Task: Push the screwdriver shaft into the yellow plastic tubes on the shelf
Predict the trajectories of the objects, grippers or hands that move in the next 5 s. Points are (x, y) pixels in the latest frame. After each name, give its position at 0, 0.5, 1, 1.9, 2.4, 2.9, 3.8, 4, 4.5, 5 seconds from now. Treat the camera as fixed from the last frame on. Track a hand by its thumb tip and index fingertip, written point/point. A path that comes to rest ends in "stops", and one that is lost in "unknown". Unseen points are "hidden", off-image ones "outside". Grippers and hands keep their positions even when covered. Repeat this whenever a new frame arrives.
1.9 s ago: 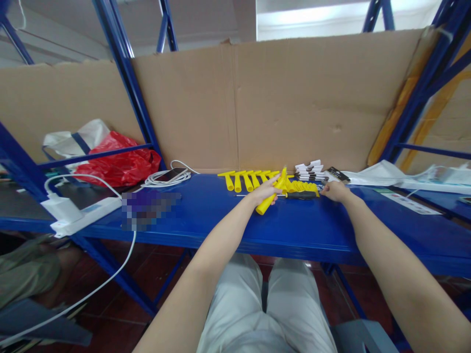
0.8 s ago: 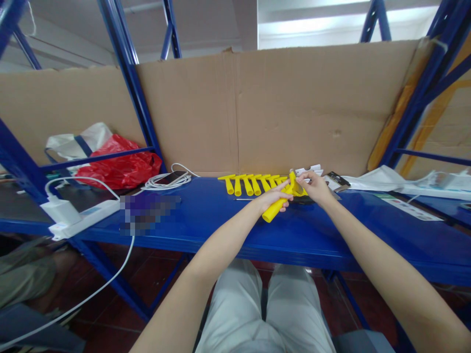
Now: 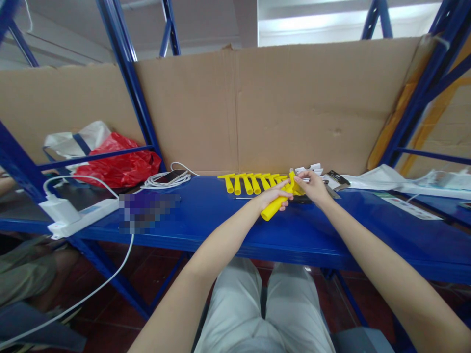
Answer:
yellow plastic T-shaped tube handle: (280, 201) (280, 201) (281, 202) (280, 199) (275, 195) stops
long screwdriver with black and yellow handle: (296, 198) (296, 198) (296, 198) (296, 198) (291, 197) (290, 196) (315, 172) (316, 172) (346, 172) (356, 169)
left hand: (293, 197)/(291, 179) (293, 198)/(292, 181) (296, 199)/(294, 181) (293, 193)/(291, 177) (284, 189)/(276, 176) stops
right hand: (291, 176)/(298, 178) (294, 178)/(295, 181) (296, 179)/(298, 182) (294, 173)/(296, 180) (303, 198)/(303, 194) (306, 201)/(306, 196) (328, 154)/(332, 164) (320, 157)/(327, 165) (363, 157)/(366, 162) (380, 162)/(380, 164)

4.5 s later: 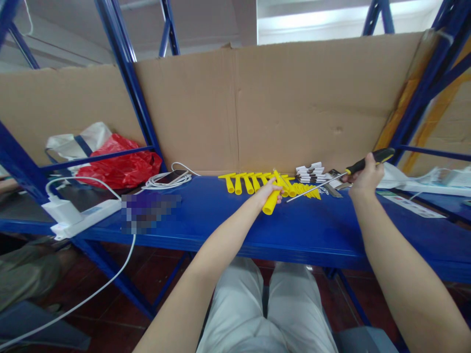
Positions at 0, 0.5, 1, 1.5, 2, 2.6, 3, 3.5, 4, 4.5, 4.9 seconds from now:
long screwdriver with black and yellow handle: (348, 171) (358, 168) (357, 168) (358, 168) (358, 168) (352, 163) (349, 166) (346, 162) (347, 165) (342, 163) (344, 162)
right hand: (365, 155)/(369, 160) (382, 160)/(382, 162) (386, 162)/(382, 164) (387, 162)/(383, 165) (387, 161)/(383, 164) (378, 152)/(377, 160) (370, 148)/(366, 162) (383, 157)/(363, 159) (380, 155)/(376, 160) (386, 153)/(370, 159) (388, 155)/(371, 159)

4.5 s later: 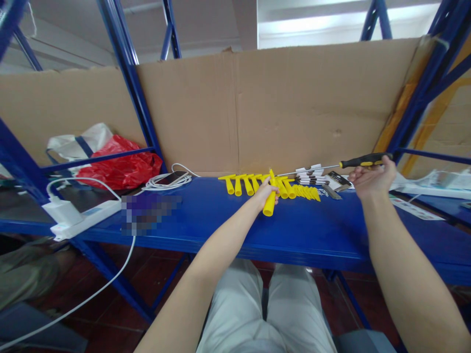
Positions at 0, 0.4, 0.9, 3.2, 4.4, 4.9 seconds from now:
right hand: (384, 155)/(369, 161) (386, 158)/(370, 161) (385, 149)/(371, 163) (398, 147)/(381, 166) (389, 161)/(381, 164) (389, 149)/(382, 170)

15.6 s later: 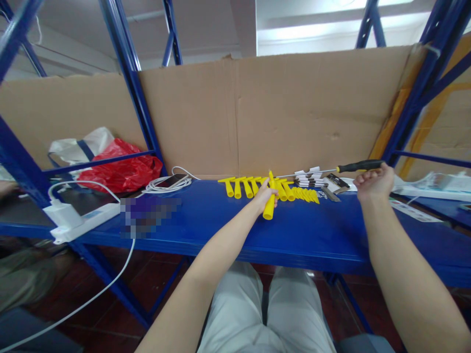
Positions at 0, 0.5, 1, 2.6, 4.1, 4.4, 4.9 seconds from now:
long screwdriver with black and yellow handle: (339, 170) (339, 170) (339, 171) hidden (317, 183) (300, 195) (296, 202)

